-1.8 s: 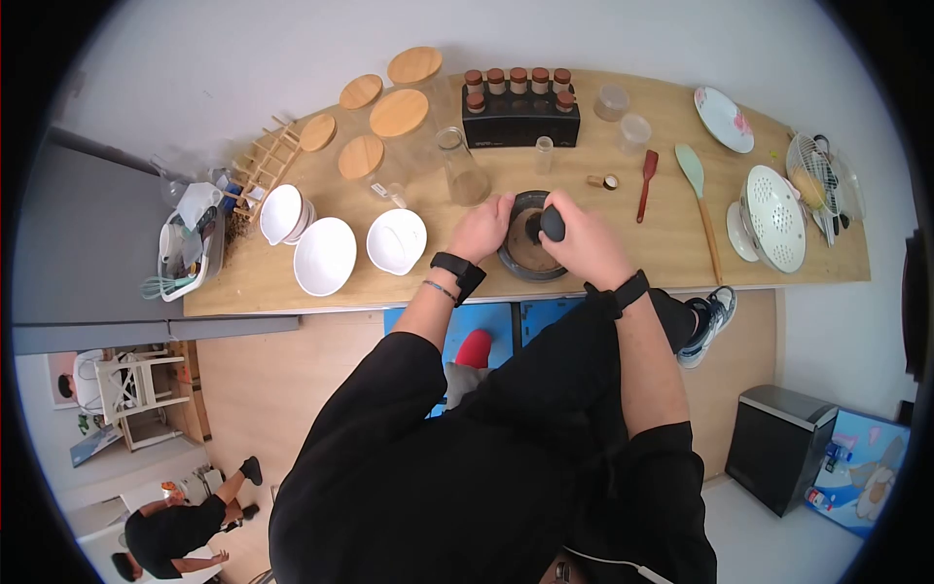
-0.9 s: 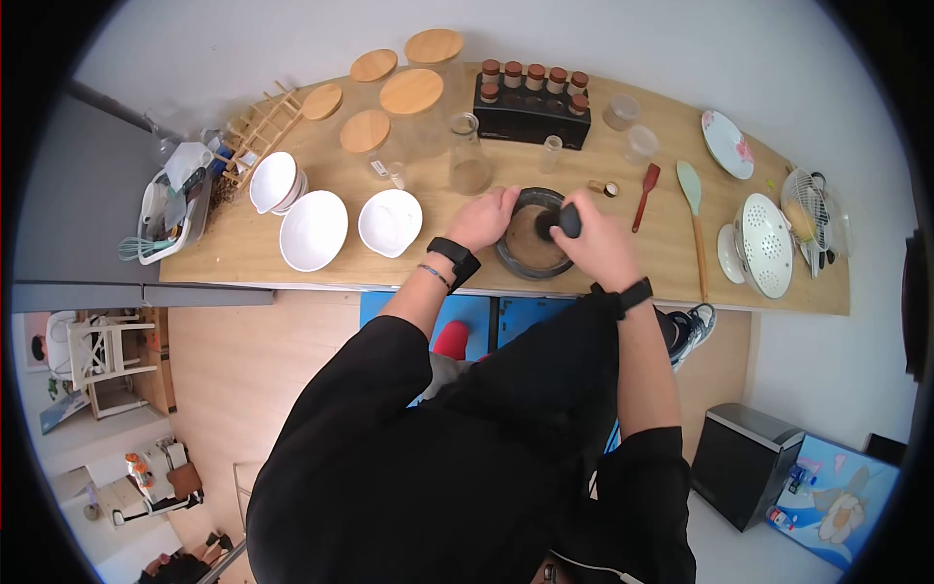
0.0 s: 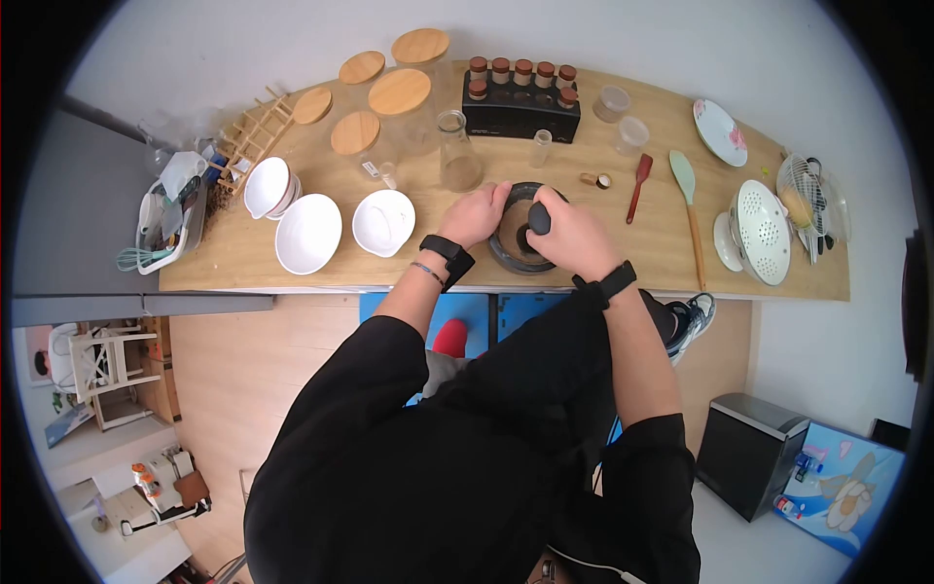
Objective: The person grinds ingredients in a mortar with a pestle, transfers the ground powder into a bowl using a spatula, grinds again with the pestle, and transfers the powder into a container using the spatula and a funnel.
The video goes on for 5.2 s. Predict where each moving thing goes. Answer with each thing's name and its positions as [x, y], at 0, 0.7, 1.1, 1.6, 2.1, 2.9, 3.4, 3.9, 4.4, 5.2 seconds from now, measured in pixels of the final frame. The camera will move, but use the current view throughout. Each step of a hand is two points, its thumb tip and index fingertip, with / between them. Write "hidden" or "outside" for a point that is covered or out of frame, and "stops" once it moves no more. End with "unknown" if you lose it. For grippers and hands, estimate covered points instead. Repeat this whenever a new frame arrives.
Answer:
dark stone pestle: [536, 225] [529, 226] [532, 224] [546, 212] [549, 224] [542, 230] [551, 226] [552, 232] [580, 223] [541, 227]
right hand: [539, 232]/[542, 210] [531, 231]/[536, 208] [531, 232]/[536, 210] [544, 220]/[551, 201] [550, 228]/[555, 206] [546, 235]/[551, 208] [551, 235]/[555, 210] [557, 237]/[563, 211] [578, 224]/[597, 215] [545, 235]/[555, 213]

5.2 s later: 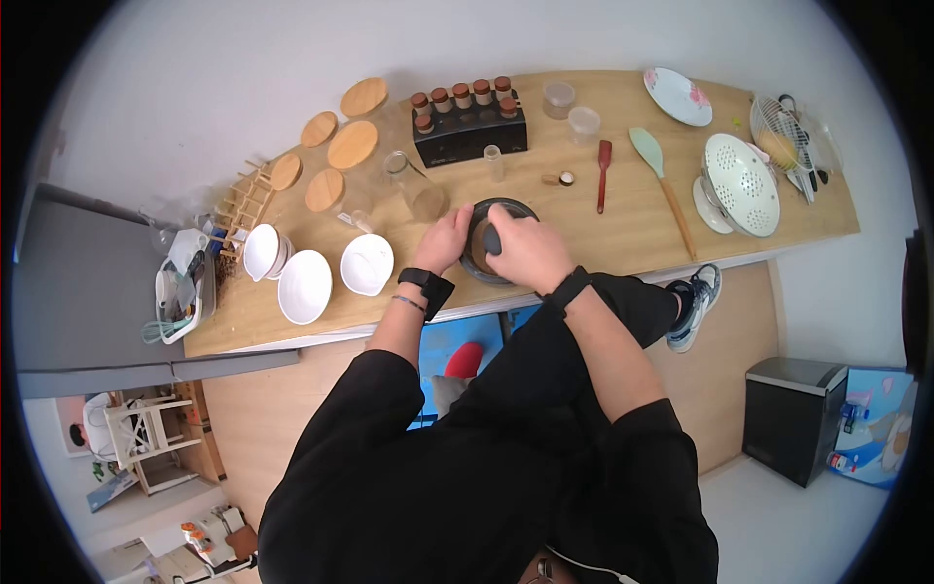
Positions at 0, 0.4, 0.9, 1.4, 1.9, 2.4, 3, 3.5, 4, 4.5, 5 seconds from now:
dark stone pestle: [493, 239] [495, 236] [511, 223] [532, 220] [539, 224] [635, 213] [639, 200] [642, 186] stops
translucent plastic funnel: [366, 266] [366, 266] [366, 266] [366, 266] [366, 266] [366, 266] [372, 255] [375, 138] [384, 149] stops
left hand: [468, 206]/[466, 221] [466, 206]/[464, 224] [467, 205]/[464, 223] [468, 205]/[465, 221] [469, 205]/[467, 221] [430, 230]/[423, 233] [371, 260]/[366, 263] [370, 161]/[366, 157] [374, 170]/[374, 165] [369, 179]/[374, 168] [370, 178]/[374, 170]
right hand: [497, 245]/[503, 223] [498, 240]/[502, 218] [509, 235]/[518, 208] [528, 224]/[543, 205] [538, 224]/[556, 210] [657, 207]/[660, 218] [649, 211]/[651, 216] [805, 426]/[803, 429] outside/[761, 574] [738, 573]/[764, 550] [750, 579]/[775, 555]

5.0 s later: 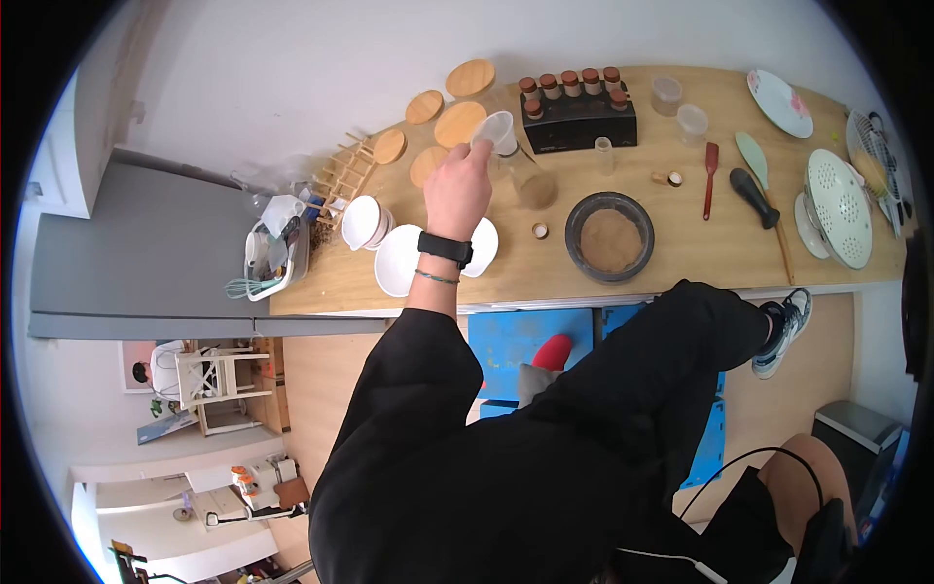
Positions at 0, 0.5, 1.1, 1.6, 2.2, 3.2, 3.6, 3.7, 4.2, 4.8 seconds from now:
left hand: [482, 159]/[486, 151] [481, 162]/[487, 151] [484, 156]/[490, 146] [486, 156]/[490, 144] [489, 186]/[482, 164] [494, 198]/[488, 176] [546, 234]/[540, 226] [556, 238]/[548, 230] [550, 266]/[543, 267] [464, 288]/[459, 308]

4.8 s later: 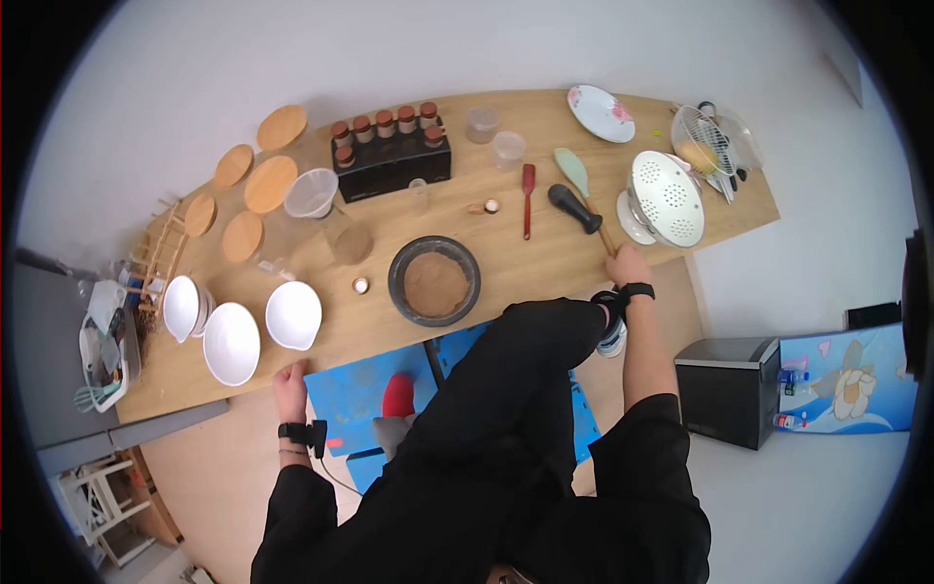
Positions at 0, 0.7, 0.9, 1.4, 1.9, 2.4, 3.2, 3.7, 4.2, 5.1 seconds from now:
mint green spatula with wooden handle: [590, 204] [603, 165] [635, 167] [560, 243] [494, 235] [459, 229] [481, 252] [490, 257] [455, 247] [458, 244]
left hand: [298, 360]/[299, 382] [288, 345]/[290, 364] [288, 344]/[289, 365] [290, 342]/[295, 368] stops
right hand: [614, 252]/[622, 254] [615, 162]/[611, 164] [667, 175]/[657, 171] [577, 236]/[572, 232] [456, 241]/[476, 238] [431, 229]/[450, 236] [449, 252]/[462, 248] [472, 256]/[479, 254] [432, 256]/[442, 246] [442, 252]/[449, 240]

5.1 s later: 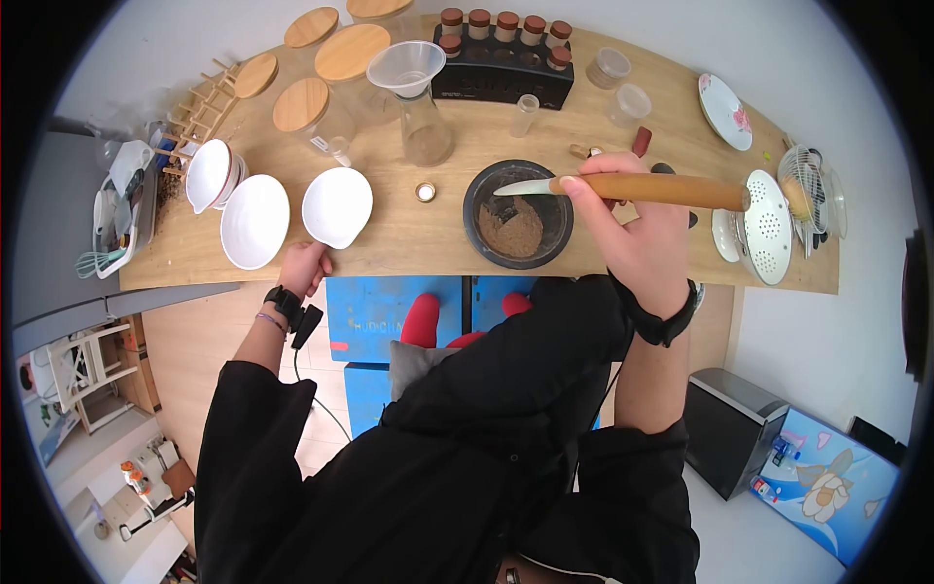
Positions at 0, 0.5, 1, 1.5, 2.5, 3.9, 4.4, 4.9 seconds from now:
mint green spatula with wooden handle: [587, 185] [571, 185] [612, 204] [565, 212] [591, 220] [612, 221] [582, 214] [589, 235]
right hand: [572, 188]/[586, 177] [549, 181]/[566, 182] [609, 194]/[622, 189] [551, 216]/[554, 197] [594, 232]/[587, 217] [577, 215]/[608, 207] [570, 197]/[590, 203] [577, 230]/[597, 228]

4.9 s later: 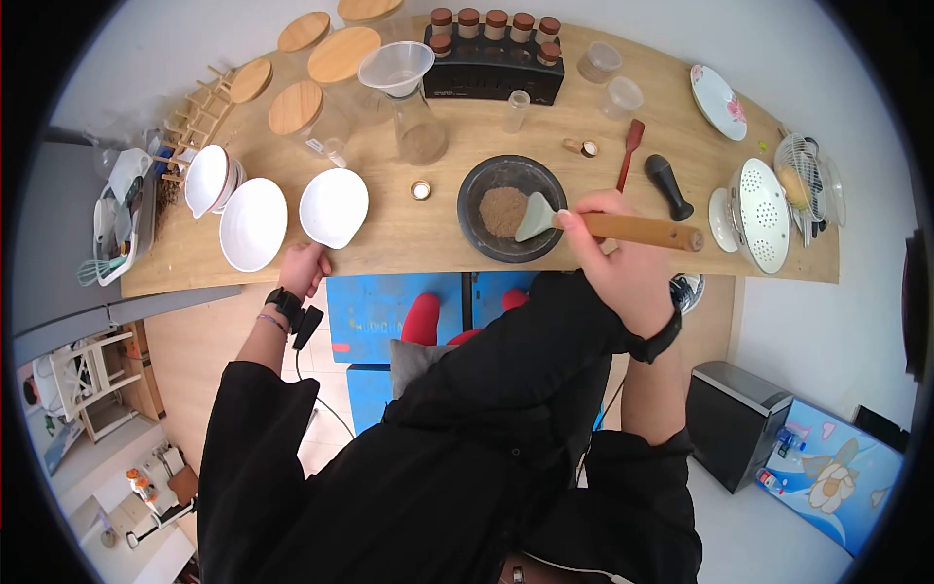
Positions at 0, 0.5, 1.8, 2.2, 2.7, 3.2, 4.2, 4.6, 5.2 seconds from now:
translucent plastic funnel: [395, 69] [395, 69] [395, 69] [395, 69] [394, 71] [413, 76] [456, 100] stops
mint green spatula with wooden handle: [582, 223] [588, 217] [653, 278] [643, 278] [643, 271] [621, 252] [648, 250] [705, 198] [632, 127]
tall clear glass bottle: [416, 128] [416, 128] [416, 128] [416, 128] [416, 129] [436, 140] [455, 159] stops
left hand: [323, 238]/[322, 268] [322, 241]/[324, 269] [362, 61]/[359, 78] [399, 65]/[393, 71] [410, 119]/[387, 89] [452, 108]/[426, 98] [305, 262]/[303, 288] [284, 261]/[286, 283] [303, 251]/[307, 280]
right hand: [571, 219]/[590, 217] [573, 214]/[586, 209] [673, 285]/[672, 285] [662, 287]/[660, 285] [678, 282]/[673, 279] [668, 259]/[654, 254] [725, 274]/[706, 264] [796, 270]/[777, 247] [777, 207]/[745, 180]

